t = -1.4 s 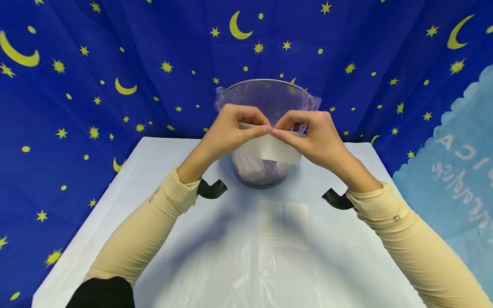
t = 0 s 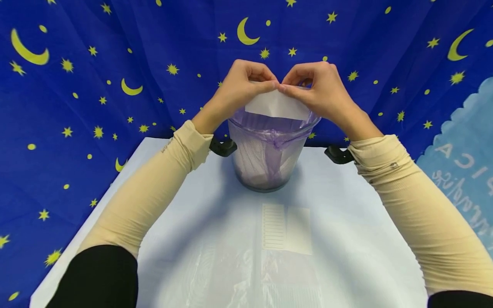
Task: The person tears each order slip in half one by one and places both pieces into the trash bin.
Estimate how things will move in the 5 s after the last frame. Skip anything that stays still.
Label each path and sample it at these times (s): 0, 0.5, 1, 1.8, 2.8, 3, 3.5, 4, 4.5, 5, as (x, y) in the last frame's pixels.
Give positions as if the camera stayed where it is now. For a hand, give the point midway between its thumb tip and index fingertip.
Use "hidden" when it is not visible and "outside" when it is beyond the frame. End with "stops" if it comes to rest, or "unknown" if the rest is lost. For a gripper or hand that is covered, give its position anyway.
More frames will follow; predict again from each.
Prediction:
plain white order slip: (277, 104) (273, 94) (272, 90) (289, 81) (309, 88) (292, 113) hidden hidden hidden hidden
left hand: (276, 85) (272, 74) (272, 72) (261, 84) (247, 75) (245, 74) (223, 80) (209, 90) (211, 116) (213, 130)
right hand: (279, 86) (274, 76) (274, 73) (283, 54) (306, 69) (308, 66) (337, 69) (350, 95) (344, 123) (338, 143)

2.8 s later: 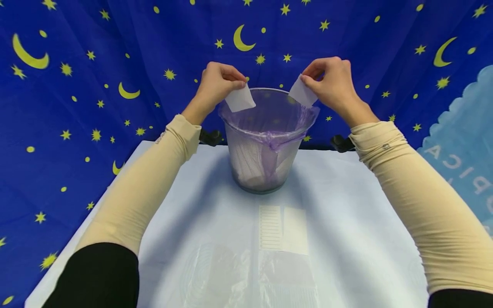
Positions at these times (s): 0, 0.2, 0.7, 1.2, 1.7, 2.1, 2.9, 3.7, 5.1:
plain white order slip: (303, 92) (287, 116) hidden hidden hidden hidden hidden hidden hidden
left hand: (244, 80) (242, 79) (221, 84) (207, 94) (209, 119) (211, 132) (215, 150) (220, 169) (219, 178)
right hand: (301, 74) (302, 72) (329, 74) (342, 99) (337, 125) (332, 144) (318, 166) (317, 182) (314, 186)

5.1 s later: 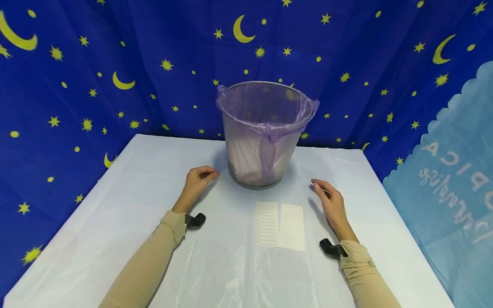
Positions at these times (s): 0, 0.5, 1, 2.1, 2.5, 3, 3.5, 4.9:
lined white order slip: (267, 223) (267, 223) (267, 223) (267, 223) (267, 223) (267, 223) (267, 223) (273, 213)
left hand: (216, 174) (216, 174) (217, 175) (222, 178) (229, 183) (242, 192) (259, 206) (258, 201)
right hand: (312, 182) (311, 183) (311, 184) (307, 185) (301, 187) (287, 196) (280, 200) (278, 206)

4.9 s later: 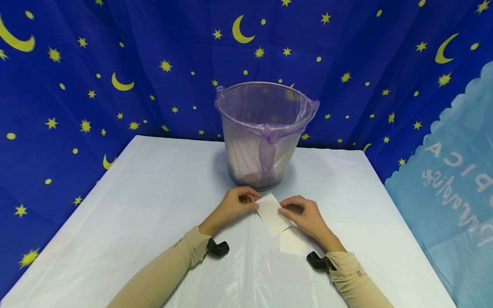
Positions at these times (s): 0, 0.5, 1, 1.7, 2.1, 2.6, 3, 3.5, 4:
lined white order slip: (273, 215) (274, 211) (266, 218) (265, 221) (265, 223) (263, 226) (264, 225) (265, 222) (266, 209)
left hand: (258, 203) (258, 201) (258, 196) (260, 212) (261, 212) (262, 213) (265, 213) (264, 209) (266, 197)
right hand: (278, 208) (279, 209) (275, 216) (272, 216) (270, 215) (264, 216) (267, 214) (266, 210) (267, 199)

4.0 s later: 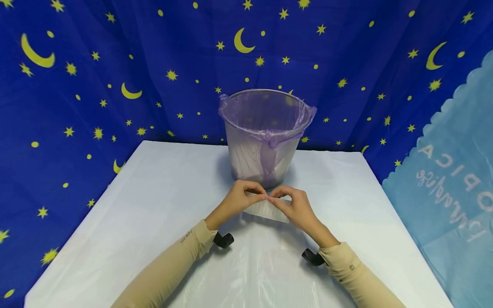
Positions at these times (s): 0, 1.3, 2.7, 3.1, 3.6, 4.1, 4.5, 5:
lined white order slip: (267, 209) (271, 174) (272, 134) (272, 119) (271, 107) (269, 101) (270, 96) (270, 91)
left hand: (266, 197) (271, 161) (270, 116) (271, 100) (268, 87) (267, 84) (269, 78) (267, 73)
right hand: (267, 199) (274, 162) (274, 117) (274, 101) (272, 89) (270, 85) (271, 79) (271, 74)

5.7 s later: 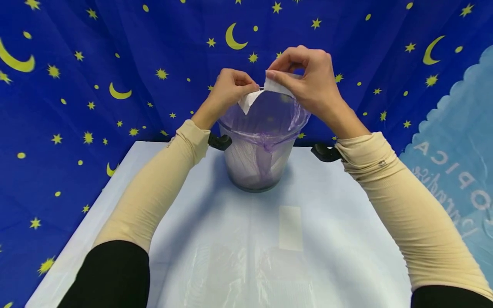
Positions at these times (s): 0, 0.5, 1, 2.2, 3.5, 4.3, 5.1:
lined white order slip: (277, 86) (290, 91) (289, 95) hidden hidden hidden hidden
left hand: (256, 88) (249, 86) (235, 81) (206, 107) (213, 156) (215, 174) (217, 177)
right hand: (269, 70) (281, 65) (290, 72) (322, 121) (309, 171) (305, 182) (303, 186)

